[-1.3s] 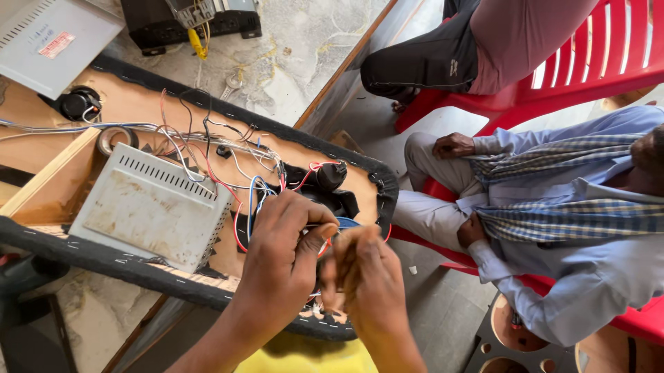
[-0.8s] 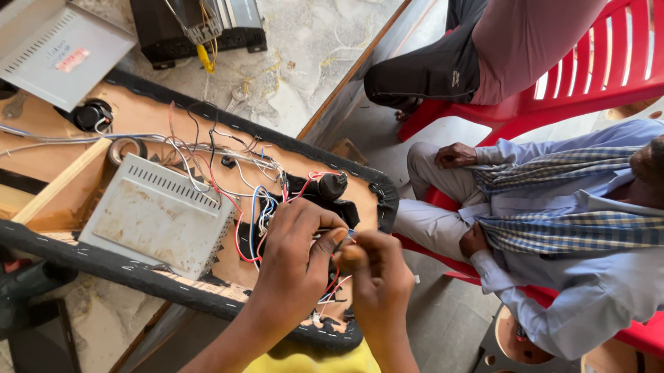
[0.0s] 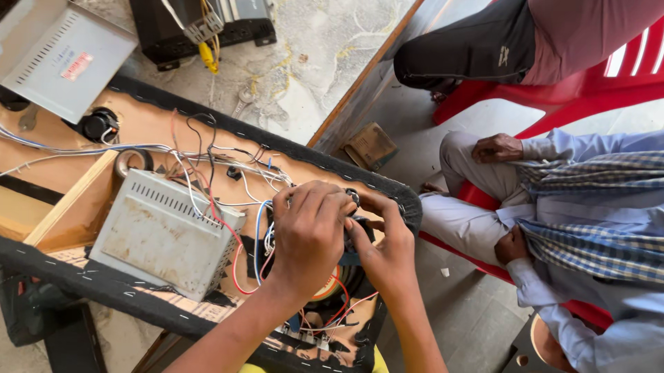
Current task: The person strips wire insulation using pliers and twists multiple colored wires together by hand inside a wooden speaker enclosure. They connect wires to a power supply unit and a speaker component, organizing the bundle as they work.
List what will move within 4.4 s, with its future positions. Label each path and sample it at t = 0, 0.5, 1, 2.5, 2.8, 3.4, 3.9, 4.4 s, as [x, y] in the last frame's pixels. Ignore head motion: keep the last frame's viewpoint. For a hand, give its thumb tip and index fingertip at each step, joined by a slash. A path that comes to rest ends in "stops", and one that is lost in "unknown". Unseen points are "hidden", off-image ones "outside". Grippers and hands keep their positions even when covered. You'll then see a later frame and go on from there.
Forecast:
red, white and blue wire bundle: [327, 212] [333, 209] [335, 209] [325, 219] [275, 205] stops
thin black wire: [211, 148] [211, 148] [211, 148] [211, 148] [211, 148] [211, 148] [211, 148] [248, 78]
left hand: [348, 205]/[346, 199] [348, 203]/[347, 195] [345, 206]/[348, 196] [346, 233]/[345, 211] [312, 315]/[299, 296] [182, 363]/[149, 364] [97, 285]/[81, 280] [263, 100]/[272, 99]
right hand: [350, 221]/[365, 194] [349, 216]/[362, 194] [349, 219]/[363, 196] [361, 228]/[370, 200] [387, 237]/[406, 215] [380, 283]/[388, 272] [225, 367]/[227, 357] [248, 366]/[256, 357]

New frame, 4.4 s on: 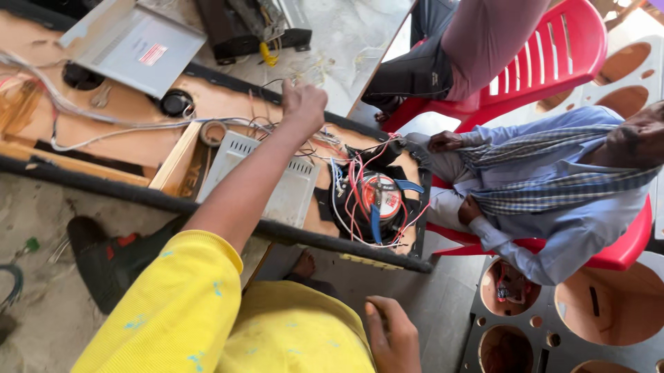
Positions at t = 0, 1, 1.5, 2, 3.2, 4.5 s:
thin black wire: [296, 95] [307, 123] [301, 127] [295, 130] [313, 120] [312, 124]
right hand: [366, 307]/[369, 299] [336, 280]/[346, 259] [291, 279]/[290, 266] [212, 231]/[196, 235] [211, 229]/[200, 227] [205, 232]/[201, 230]

